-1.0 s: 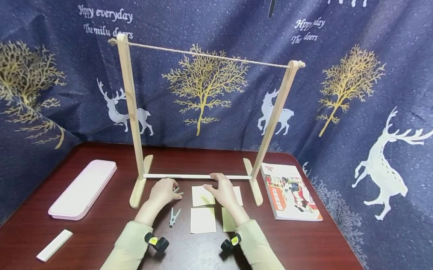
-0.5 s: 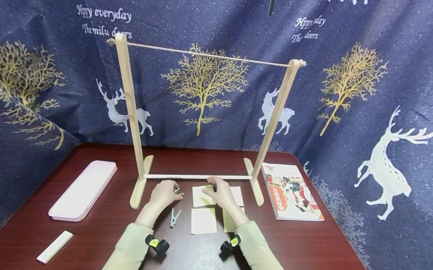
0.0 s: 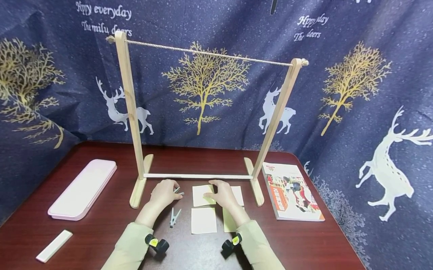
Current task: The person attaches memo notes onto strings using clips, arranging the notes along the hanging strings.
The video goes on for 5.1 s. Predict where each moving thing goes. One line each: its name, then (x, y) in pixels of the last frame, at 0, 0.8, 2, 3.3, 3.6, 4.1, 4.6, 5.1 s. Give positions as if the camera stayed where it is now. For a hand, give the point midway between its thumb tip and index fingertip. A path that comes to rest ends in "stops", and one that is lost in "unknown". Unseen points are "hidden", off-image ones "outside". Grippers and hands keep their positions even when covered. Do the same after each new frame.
yellow memo note: (203, 195) (204, 195) (203, 193) (197, 171) (192, 163) (181, 145) (167, 115) (154, 91)
gray clothespin: (177, 191) (177, 191) (179, 191) (174, 166) (165, 163) (156, 151) (149, 108) (143, 69)
left hand: (179, 193) (179, 194) (180, 191) (175, 167) (165, 166) (156, 153) (150, 111) (145, 71)
right hand: (205, 188) (205, 192) (204, 193) (200, 171) (195, 160) (185, 140) (171, 113) (160, 88)

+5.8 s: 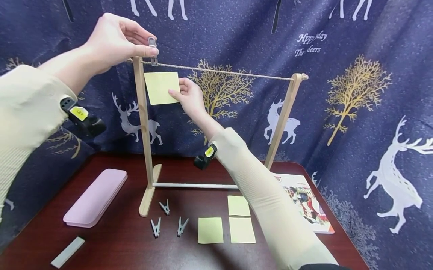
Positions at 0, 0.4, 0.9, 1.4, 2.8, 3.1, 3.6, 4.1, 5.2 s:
gray clothespin: (153, 51) (155, 49) (154, 51) (157, 57) stops
left hand: (156, 46) (156, 38) (153, 37) (156, 42) (159, 46) (156, 41) (166, 73) (166, 125) (167, 183)
right hand: (168, 86) (167, 84) (168, 83) (168, 80) (174, 93) (178, 99) (191, 111) (202, 130) (223, 173)

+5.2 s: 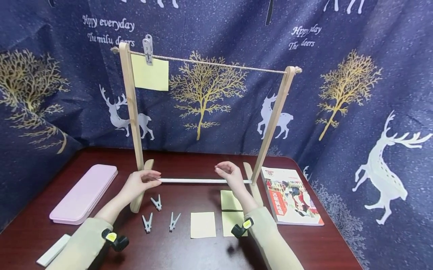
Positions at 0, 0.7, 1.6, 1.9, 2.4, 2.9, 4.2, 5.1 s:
left hand: (158, 178) (155, 194) (154, 197) (154, 198) (156, 199) (156, 199) (157, 199) (160, 197)
right hand: (215, 168) (229, 188) (230, 196) (231, 197) (230, 199) (230, 197) stops

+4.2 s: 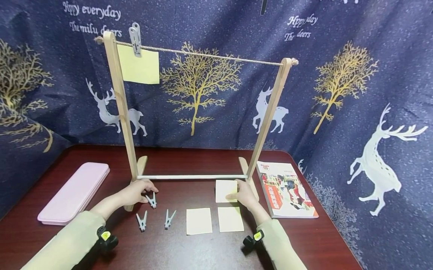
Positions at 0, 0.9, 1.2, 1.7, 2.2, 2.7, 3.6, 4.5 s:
yellow memo note: (227, 191) (224, 191) (222, 191) (220, 190) (219, 190) (218, 191) (209, 185) (195, 157)
gray clothespin: (152, 200) (156, 197) (159, 195) (162, 191) (164, 187) (164, 186) (166, 170) (165, 141)
left hand: (151, 198) (153, 195) (155, 192) (159, 188) (161, 183) (162, 182) (163, 167) (165, 137)
right hand: (227, 193) (225, 191) (223, 191) (221, 190) (220, 191) (220, 194) (209, 188) (197, 157)

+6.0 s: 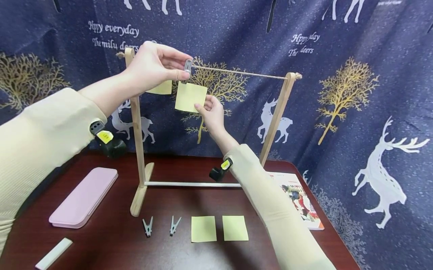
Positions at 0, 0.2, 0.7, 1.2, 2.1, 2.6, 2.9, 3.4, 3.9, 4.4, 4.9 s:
yellow memo note: (191, 97) (189, 93) (189, 86) stops
gray clothespin: (187, 70) (190, 62) (191, 51) (190, 54) (189, 59) (190, 61) (190, 62) (190, 61) (190, 58) (190, 62) (190, 62)
left hand: (189, 67) (193, 56) (192, 38) (192, 39) (192, 45) (192, 48) (192, 49) (193, 50) (192, 47) (188, 48) (177, 66)
right hand: (196, 100) (194, 96) (194, 89) (194, 86) (195, 84) (195, 83) (196, 84) (196, 85) (198, 91) (200, 95) (201, 104)

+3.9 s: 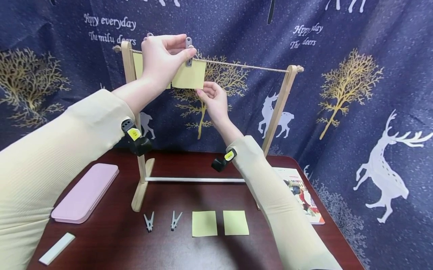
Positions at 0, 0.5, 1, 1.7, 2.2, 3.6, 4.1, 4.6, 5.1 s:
left hand: (190, 40) (186, 41) (175, 60) (168, 111) (168, 138) (159, 198) (157, 214) (155, 219) (150, 219)
right hand: (197, 86) (199, 90) (200, 99) (203, 119) (206, 137) (202, 194) (200, 215) (204, 220) (204, 221)

